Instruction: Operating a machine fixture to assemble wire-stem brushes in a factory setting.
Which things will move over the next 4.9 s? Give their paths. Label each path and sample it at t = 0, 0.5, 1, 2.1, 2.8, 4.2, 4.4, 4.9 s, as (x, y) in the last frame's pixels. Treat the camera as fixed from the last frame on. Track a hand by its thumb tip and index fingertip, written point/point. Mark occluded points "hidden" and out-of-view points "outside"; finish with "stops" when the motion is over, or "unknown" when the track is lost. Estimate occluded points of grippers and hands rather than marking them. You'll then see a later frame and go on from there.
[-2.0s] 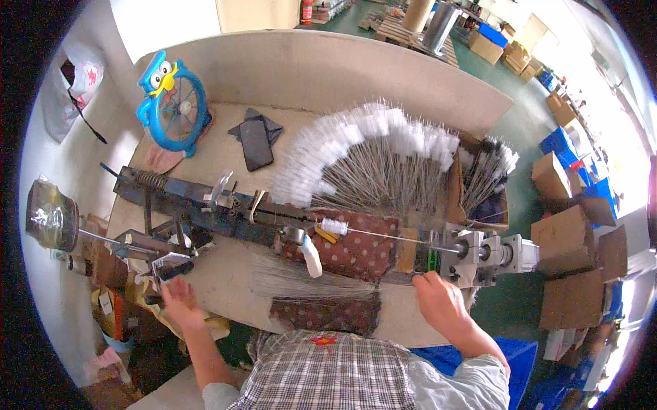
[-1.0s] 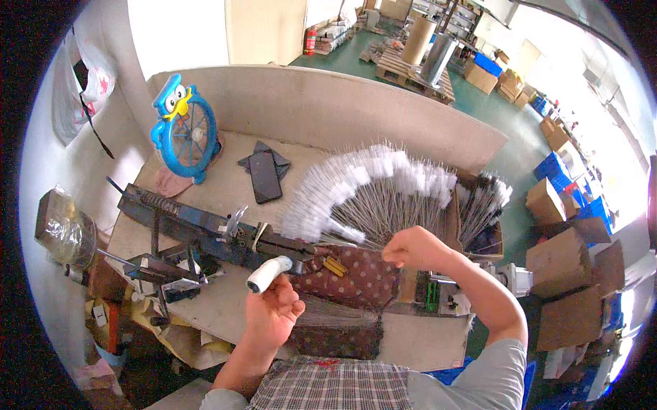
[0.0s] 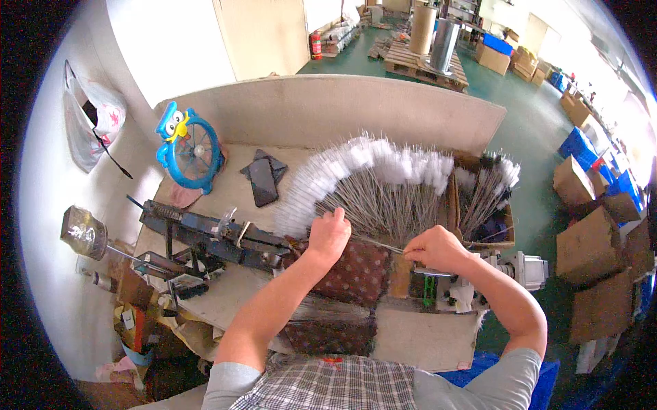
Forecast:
white clamp lever handle: (256, 271) (256, 271) (256, 271) (298, 281) stops
small yellow brass bristle guide: (322, 263) (322, 263) (322, 263) (316, 262) (330, 276) (309, 248) (319, 256) (320, 255)
brush wire stem: (375, 243) (371, 236) (329, 241) (383, 266) stops
tuft of white bristles: hidden hidden hidden hidden (208, 277) (302, 253) stops
left hand: (339, 228)/(337, 228) (335, 220)/(334, 220) (340, 283)/(337, 278) (307, 273)/(307, 270) (209, 277)/(217, 281) (303, 257)/(310, 261) (305, 257)/(315, 264) (294, 255)/(308, 254)
right hand: (410, 257)/(407, 252) (404, 267)/(403, 260) (365, 257)/(363, 252) (338, 275)/(331, 272) (329, 282)/(331, 275) (318, 253)/(318, 245) (320, 252)/(321, 247) (313, 261)/(316, 243)

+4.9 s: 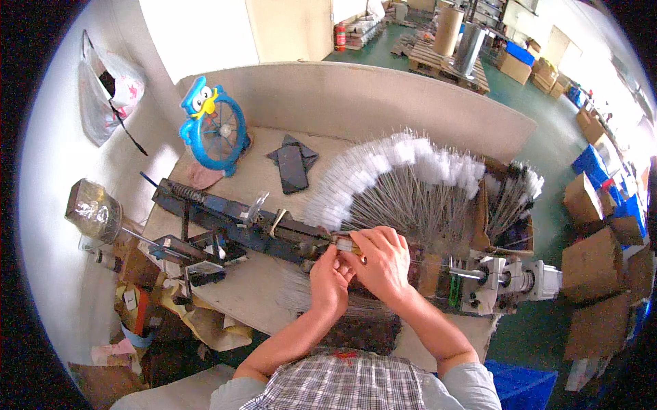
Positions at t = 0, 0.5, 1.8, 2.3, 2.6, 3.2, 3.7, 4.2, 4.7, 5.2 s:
white clamp lever handle: (333, 274) (333, 274) (333, 274) (333, 274) (333, 274) (333, 274) (333, 274) (311, 255) (292, 260) (292, 260)
brush wire stem: hidden hidden hidden hidden hidden hidden (349, 327) (349, 316) (435, 198) (378, 265)
tuft of white bristles: (344, 245) (345, 245) (345, 248) (345, 245) (349, 250) (360, 252) (360, 252) (360, 252) hidden hidden
left hand: (328, 247)/(342, 246) (346, 248)/(344, 252) (343, 251)/(342, 252) (319, 244)/(340, 240) (309, 248)/(344, 244) (205, 284)/(215, 286) (201, 287)/(211, 289) (301, 238)/(313, 254) (424, 287)/(424, 274) (382, 253)/(384, 246)
right hand: (349, 254)/(355, 236) (361, 260)/(356, 243) (359, 258)/(359, 244) (370, 258)/(374, 246) (375, 267)/(374, 259) (354, 324)/(359, 320) (394, 337)/(392, 329) (401, 329)/(394, 322) (466, 250)/(462, 240) (429, 267)/(428, 264)

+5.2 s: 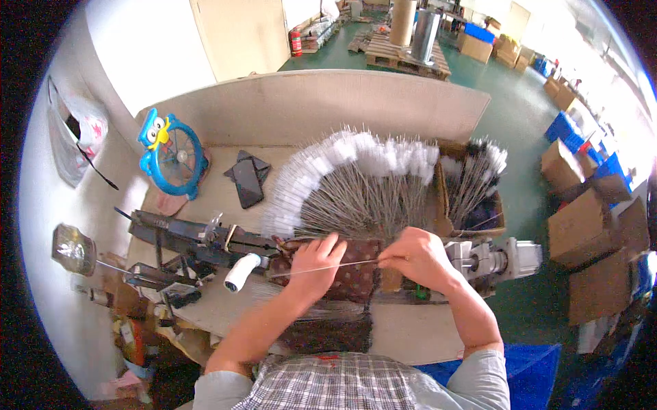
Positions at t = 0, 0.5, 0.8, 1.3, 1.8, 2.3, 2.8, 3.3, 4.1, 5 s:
white clamp lever handle: (242, 272) (242, 272) (285, 283) (280, 274) (276, 282) stops
small yellow brass bristle guide: hidden hidden hidden (297, 258) (319, 273) (326, 275) (345, 254) (306, 242) (304, 256) hidden
brush wire stem: (328, 268) (351, 257) (355, 258) (329, 255) stops
tuft of white bristles: hidden hidden hidden hidden (199, 281) (201, 281) (327, 257) (295, 251) (286, 252) (280, 254)
left hand: (338, 254)/(340, 247) (246, 276)/(262, 280) (293, 274)/(283, 285) (298, 273)/(291, 274) (200, 281)/(210, 283) (205, 283)/(208, 285) (329, 261)/(333, 260) (297, 255)/(303, 258) (277, 256)/(290, 252) (294, 257)/(296, 255)
right hand: (383, 263)/(384, 260) (286, 251)/(290, 250) (287, 253)/(293, 250) (311, 274)/(305, 262) (320, 277)/(317, 267) (335, 278)/(324, 268) (354, 256)/(351, 247) (314, 245)/(315, 235) (298, 261)/(299, 244) (304, 261)/(297, 246)

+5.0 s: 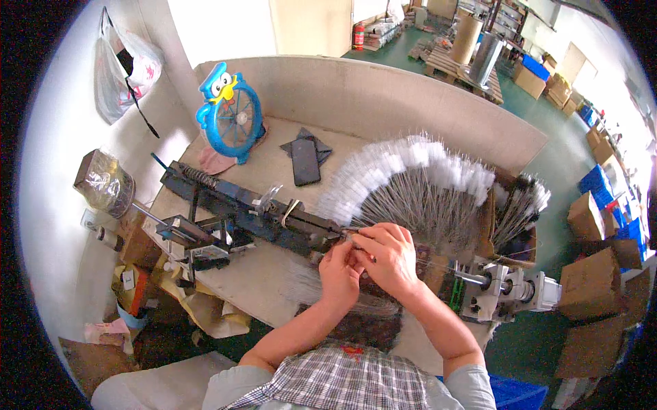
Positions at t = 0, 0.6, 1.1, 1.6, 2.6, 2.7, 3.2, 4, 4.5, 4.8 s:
brush wire stem: (427, 263) (427, 263) (427, 263) (427, 263) (427, 263) (427, 263) (406, 283) hidden hidden hidden
brush wire stem: hidden hidden hidden hidden (351, 290) (358, 293) (370, 277) (393, 245) (407, 260) (409, 259)
tuft of white bristles: (349, 240) (351, 239) (358, 242) (369, 245) (369, 245) (369, 245) (381, 289) hidden hidden hidden
left hand: (348, 245)/(351, 245) (349, 242)/(351, 245) (341, 241)/(353, 240) (335, 251)/(348, 247) (228, 276)/(238, 275) (302, 274)/(310, 274) (298, 269)/(323, 287) (398, 241)/(406, 232) (299, 265)/(307, 267) (340, 268)/(333, 273)
right hand: (360, 252)/(358, 236) (366, 252)/(366, 238) (383, 256)/(386, 247) (393, 267)/(394, 261) (408, 308)/(404, 302) (409, 311)/(401, 302) (449, 294)/(444, 287) (438, 270)/(438, 266) (340, 240)/(345, 239) (344, 241)/(350, 241)

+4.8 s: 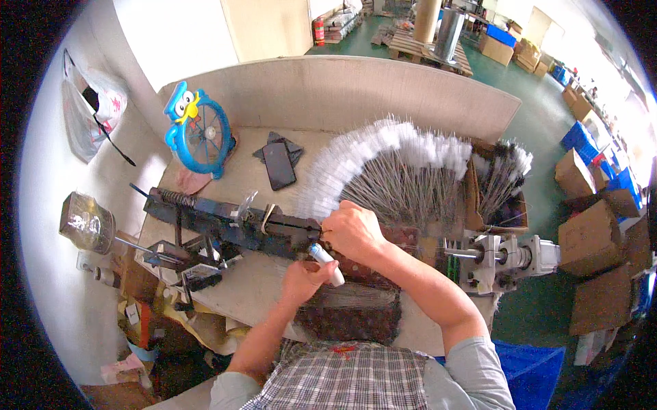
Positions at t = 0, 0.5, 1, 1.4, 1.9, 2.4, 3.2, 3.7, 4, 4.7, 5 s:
small yellow brass bristle guide: hidden (339, 248) (352, 264) (356, 266) (380, 239) (348, 228) (339, 241) (339, 236) stops
brush wire stem: (398, 244) (419, 248) stops
tuft of white bristles: hidden hidden (227, 265) (226, 264) (373, 244) (347, 233) (333, 233) (343, 231) (335, 230) stops
left hand: (331, 265)/(325, 270) (339, 262)/(331, 263) (225, 266)/(235, 269) (229, 265)/(233, 267) (368, 249)/(373, 251) (333, 241)/(338, 243) (316, 237)/(332, 238) (338, 239)/(338, 239) (334, 241)/(335, 241) (331, 239)/(338, 239) (341, 240)/(342, 236)
right hand: (329, 238)/(335, 236) (358, 264)/(353, 255) (356, 267)/(356, 258) (365, 269)/(359, 258) (391, 244)/(391, 234) (364, 230)/(364, 220) (337, 248)/(340, 229) (355, 246)/(350, 233) (350, 246)/(343, 230) unknown

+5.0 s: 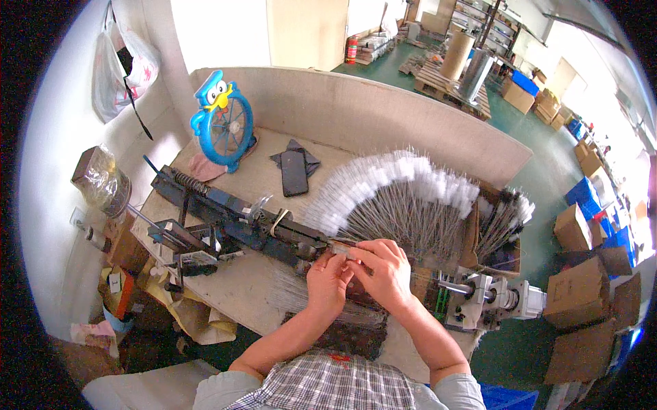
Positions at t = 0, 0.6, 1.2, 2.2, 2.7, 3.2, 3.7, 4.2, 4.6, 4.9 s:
white clamp lever handle: (321, 276) (321, 276) (321, 276) (290, 258) (283, 256) (283, 256) (283, 256) (328, 276) (315, 268) (318, 276)
small yellow brass bristle guide: (343, 251) (340, 253) (341, 261) (341, 261) (341, 261) hidden hidden hidden (338, 260) (340, 274)
brush wire stem: (418, 276) (418, 276) (418, 276) (418, 276) (372, 267) hidden hidden hidden hidden hidden
brush wire stem: hidden hidden hidden (342, 296) (426, 216) (390, 261) (393, 270) (402, 272) (380, 265) (380, 265)
tuft of white bristles: (342, 249) (354, 255) (362, 260) (362, 260) (355, 265) hidden hidden hidden hidden hidden
left hand: (340, 256)/(342, 252) (309, 250)/(339, 250) (174, 277)/(183, 280) (280, 254)/(302, 267) (410, 283)/(408, 278) (366, 235)/(367, 234) (305, 283)/(307, 284) (330, 272)/(311, 282) (329, 281)/(322, 274) (280, 260)/(280, 262)
right hand: (354, 265)/(354, 250) (371, 274)/(371, 267) (380, 311)/(374, 303) (385, 311)/(383, 301) (451, 265)/(446, 258) (420, 277)/(422, 277) (327, 252)/(332, 250) (335, 252)/(340, 249) (349, 278)/(347, 272) (348, 280)/(346, 276)

